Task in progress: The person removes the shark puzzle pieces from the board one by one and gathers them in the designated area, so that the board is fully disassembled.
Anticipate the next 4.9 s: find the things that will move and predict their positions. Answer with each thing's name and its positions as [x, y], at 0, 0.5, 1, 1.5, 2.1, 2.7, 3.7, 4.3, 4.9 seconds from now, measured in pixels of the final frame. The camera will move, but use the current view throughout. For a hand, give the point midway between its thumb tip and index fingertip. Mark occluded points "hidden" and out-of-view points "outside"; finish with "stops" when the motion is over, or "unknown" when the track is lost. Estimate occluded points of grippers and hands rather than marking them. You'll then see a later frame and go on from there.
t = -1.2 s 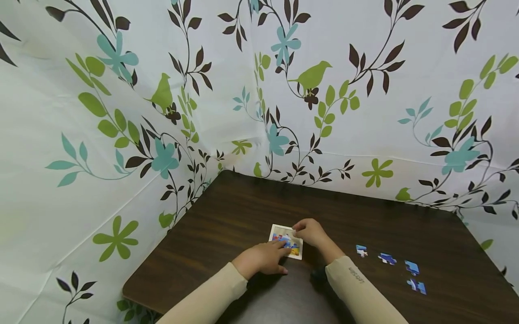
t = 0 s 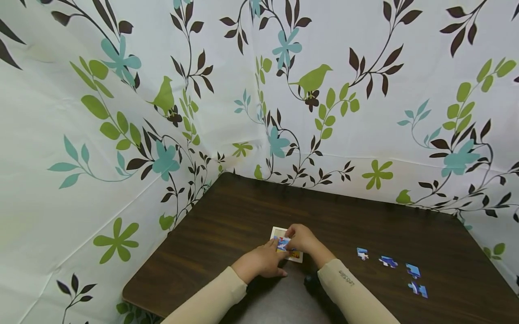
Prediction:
white and blue puzzle piece: [283, 243] [284, 243] [292, 241] [337, 248] [384, 268] [394, 278] stops
right hand: [285, 247] [285, 243] [293, 238] [338, 248] [387, 265] [394, 275] [391, 267] [345, 246] [297, 240]

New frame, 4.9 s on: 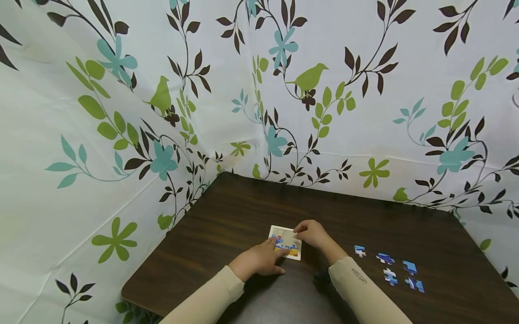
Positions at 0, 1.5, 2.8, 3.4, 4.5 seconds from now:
blue and red puzzle piece: [277, 238] [275, 240] [287, 234] [341, 245] [367, 267]
left hand: [287, 266] [286, 279] stops
right hand: [295, 238] [277, 245] [289, 236] [344, 247] [370, 268]

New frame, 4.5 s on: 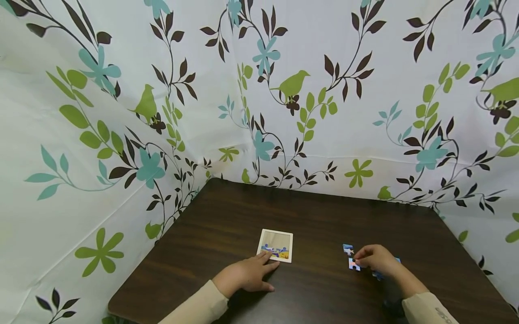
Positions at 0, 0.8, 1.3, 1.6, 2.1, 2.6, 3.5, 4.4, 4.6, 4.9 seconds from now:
orange and blue corner puzzle piece: [284, 254] [284, 254] [284, 254] [284, 254] [284, 254] [281, 254] [281, 253] [295, 251] [304, 252] [330, 258]
right hand: [357, 265] [356, 266] [355, 259] [336, 249] [295, 246] [278, 255] [279, 256] [292, 246] [302, 248] [328, 254]

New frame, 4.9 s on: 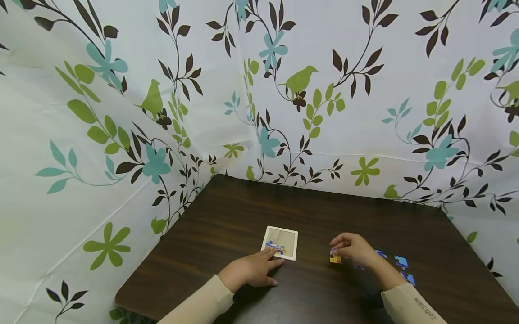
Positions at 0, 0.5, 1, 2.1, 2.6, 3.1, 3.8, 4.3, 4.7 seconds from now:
orange and blue corner puzzle piece: [335, 257] [392, 280] [412, 299] stops
right hand: [333, 253] [388, 274] [410, 290] [409, 290] [379, 258] [333, 242] [281, 249] [278, 255] [278, 256]

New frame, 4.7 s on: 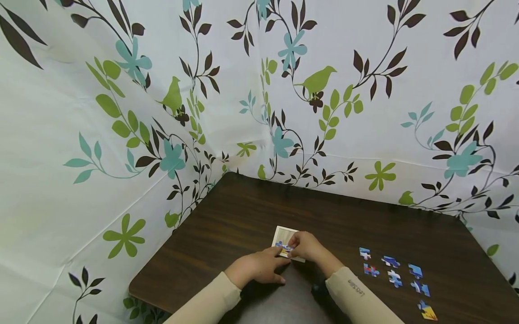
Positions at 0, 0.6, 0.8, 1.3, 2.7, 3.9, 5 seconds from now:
blue and yellow edge puzzle piece: [288, 249] [288, 249] [287, 248] [297, 246] [397, 294] [400, 297] [401, 299]
right hand: [289, 256] [288, 256] [289, 256] [299, 249] [402, 295] [403, 300] [318, 245]

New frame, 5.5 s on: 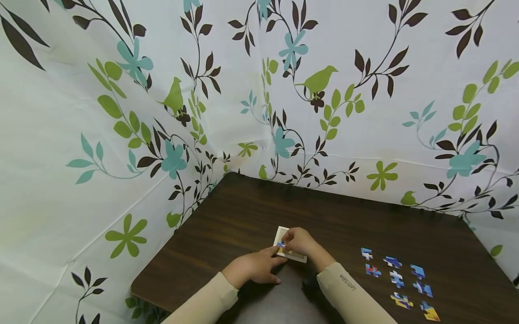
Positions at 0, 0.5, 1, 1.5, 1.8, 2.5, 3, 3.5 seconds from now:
yellow and light blue corner puzzle piece: [281, 246] [281, 246] [281, 245] [304, 248] [340, 256] [383, 282] [380, 286] [379, 290]
right hand: [283, 250] [281, 252] [283, 250] [306, 250] [341, 257] [384, 280] [382, 286] [381, 291]

